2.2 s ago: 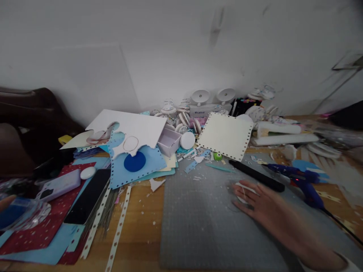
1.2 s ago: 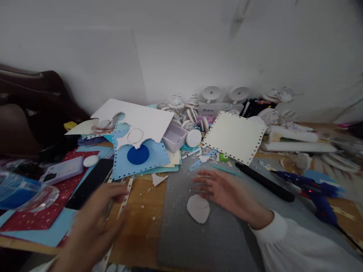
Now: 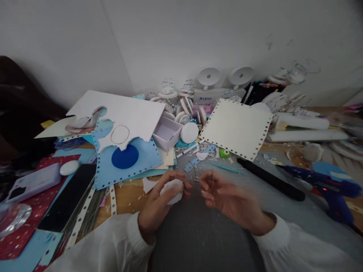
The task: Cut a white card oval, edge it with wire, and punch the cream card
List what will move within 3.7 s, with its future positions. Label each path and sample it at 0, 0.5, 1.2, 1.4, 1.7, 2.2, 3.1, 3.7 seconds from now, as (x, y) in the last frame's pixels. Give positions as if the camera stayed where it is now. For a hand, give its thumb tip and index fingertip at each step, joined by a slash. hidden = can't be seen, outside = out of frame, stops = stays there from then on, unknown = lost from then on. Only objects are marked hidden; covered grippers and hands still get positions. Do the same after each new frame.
white card oval: (172, 191) (173, 199) (183, 191) (185, 195) (186, 195) (186, 192) (185, 196) (184, 193)
thin silver wire coil: (196, 175) (203, 194) (208, 192) (208, 194) (207, 197) (205, 193) (200, 201) (221, 154)
left hand: (180, 186)/(185, 179) (180, 184)/(186, 190) (176, 180)/(186, 175) (177, 178)/(191, 176) (178, 179)/(197, 178) (177, 179)/(197, 181) (178, 190)/(194, 179) (174, 183)/(191, 175)
right hand: (217, 191)/(206, 181) (199, 229)/(199, 172) (198, 211)/(209, 165) (197, 213)/(206, 167) (197, 215)/(205, 171) (197, 208)/(204, 170) (197, 210)/(204, 170) (216, 171)/(226, 153)

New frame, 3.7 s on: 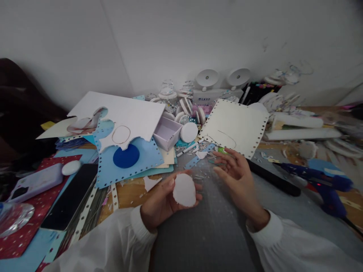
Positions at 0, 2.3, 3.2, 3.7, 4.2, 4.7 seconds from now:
white card oval: (184, 190) (179, 193) (184, 192) (186, 199) (184, 195) (186, 197)
blue hot glue gun: (319, 181) hidden (234, 178) (226, 175) (230, 185) (236, 196)
left hand: (175, 179)/(192, 172) (169, 177)/(195, 189) (176, 176)/(196, 186) (177, 178)/(205, 182) (175, 176)/(202, 193) (180, 176)/(204, 199)

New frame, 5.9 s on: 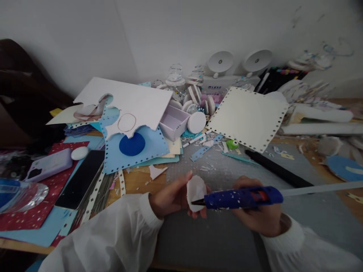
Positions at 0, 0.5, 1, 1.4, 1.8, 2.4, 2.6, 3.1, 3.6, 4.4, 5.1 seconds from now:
white card oval: (196, 193) (197, 195) (197, 198) (197, 199) (198, 203) (198, 205) (198, 205) (196, 203) (195, 202) (190, 197) (189, 196)
blue hot glue gun: (244, 198) (245, 197) (245, 198) (246, 196) (248, 195) (254, 196) (255, 195) (257, 194) (259, 192) (257, 191) (256, 191)
left hand: (190, 170)/(213, 197) (190, 173)/(215, 199) (191, 174)/(210, 201) (191, 176)/(207, 205) (192, 179)/(204, 206) (193, 184)/(207, 204) (192, 184)/(212, 204) (191, 181)/(217, 204) (188, 181)/(217, 201) (183, 174)/(212, 200) (182, 175)/(203, 188)
right hand: (229, 196)/(235, 192) (230, 195)/(236, 190) (231, 194)/(237, 190) (231, 193)/(238, 188) (233, 193)/(238, 190) (234, 193)/(242, 189) (235, 192)/(243, 189) (237, 189)/(245, 186) stops

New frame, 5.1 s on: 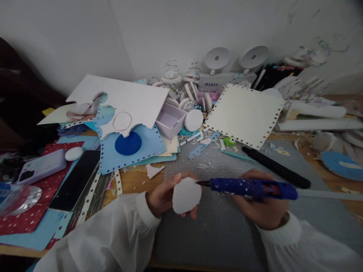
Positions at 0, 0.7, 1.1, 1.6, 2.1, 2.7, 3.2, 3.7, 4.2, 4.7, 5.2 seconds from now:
white card oval: (187, 195) (186, 193) (184, 191) (182, 189) (181, 185) (182, 185) (192, 185) (194, 188) (196, 193) (198, 198) (198, 200)
blue hot glue gun: (253, 187) (252, 187) (251, 188) (250, 188) (249, 190) (266, 188) (259, 196) (253, 204) (253, 203) (255, 200) (256, 196)
left hand: (179, 174)/(200, 186) (178, 170)/(200, 187) (177, 167)/(200, 187) (176, 165)/(199, 187) (174, 162)/(200, 185) (175, 162)/(202, 185) (183, 167)/(205, 179) (186, 170)/(208, 188) (189, 172)/(209, 192) (193, 179)/(208, 193) (194, 180)/(208, 197)

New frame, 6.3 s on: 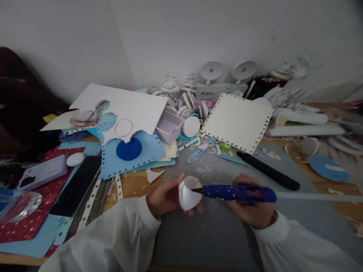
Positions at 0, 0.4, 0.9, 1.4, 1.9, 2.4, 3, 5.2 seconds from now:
white card oval: (190, 193) (185, 183) (183, 180) (175, 174) (171, 172) (163, 166) (166, 173) (188, 195)
thin silver wire coil: hidden hidden hidden hidden (217, 150) (207, 170) (200, 184) (223, 198)
blue hot glue gun: (240, 194) (323, 191) (337, 188) (325, 181) stops
left hand: (183, 174)/(204, 193) (178, 166)/(199, 182) (175, 163)/(196, 178) (168, 160)/(189, 170) (162, 158)/(185, 166) (153, 154)/(177, 157) (157, 157)/(183, 166) (182, 172)/(207, 198)
right hand: (226, 192)/(234, 187) (289, 188)/(293, 191) (313, 182)/(324, 190) (280, 196)/(276, 188) (225, 152)/(222, 151) (222, 169)/(219, 168) (195, 207)/(197, 165) (216, 223)/(219, 171)

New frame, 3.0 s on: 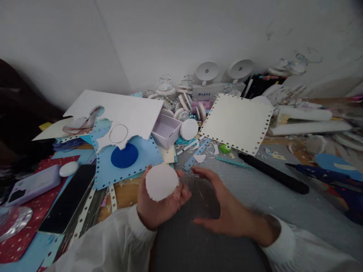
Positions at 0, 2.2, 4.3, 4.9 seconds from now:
white card oval: (162, 182) (186, 206) (189, 203) (192, 207)
thin silver wire coil: (200, 193) (225, 210) (225, 204) (213, 207)
left hand: (152, 164)/(180, 173) (180, 180)/(208, 209) (182, 181)/(208, 205) (186, 183)/(207, 209)
right hand: (196, 218)/(196, 171) (219, 240)/(219, 180) (236, 241)/(216, 171) (227, 241)/(204, 182)

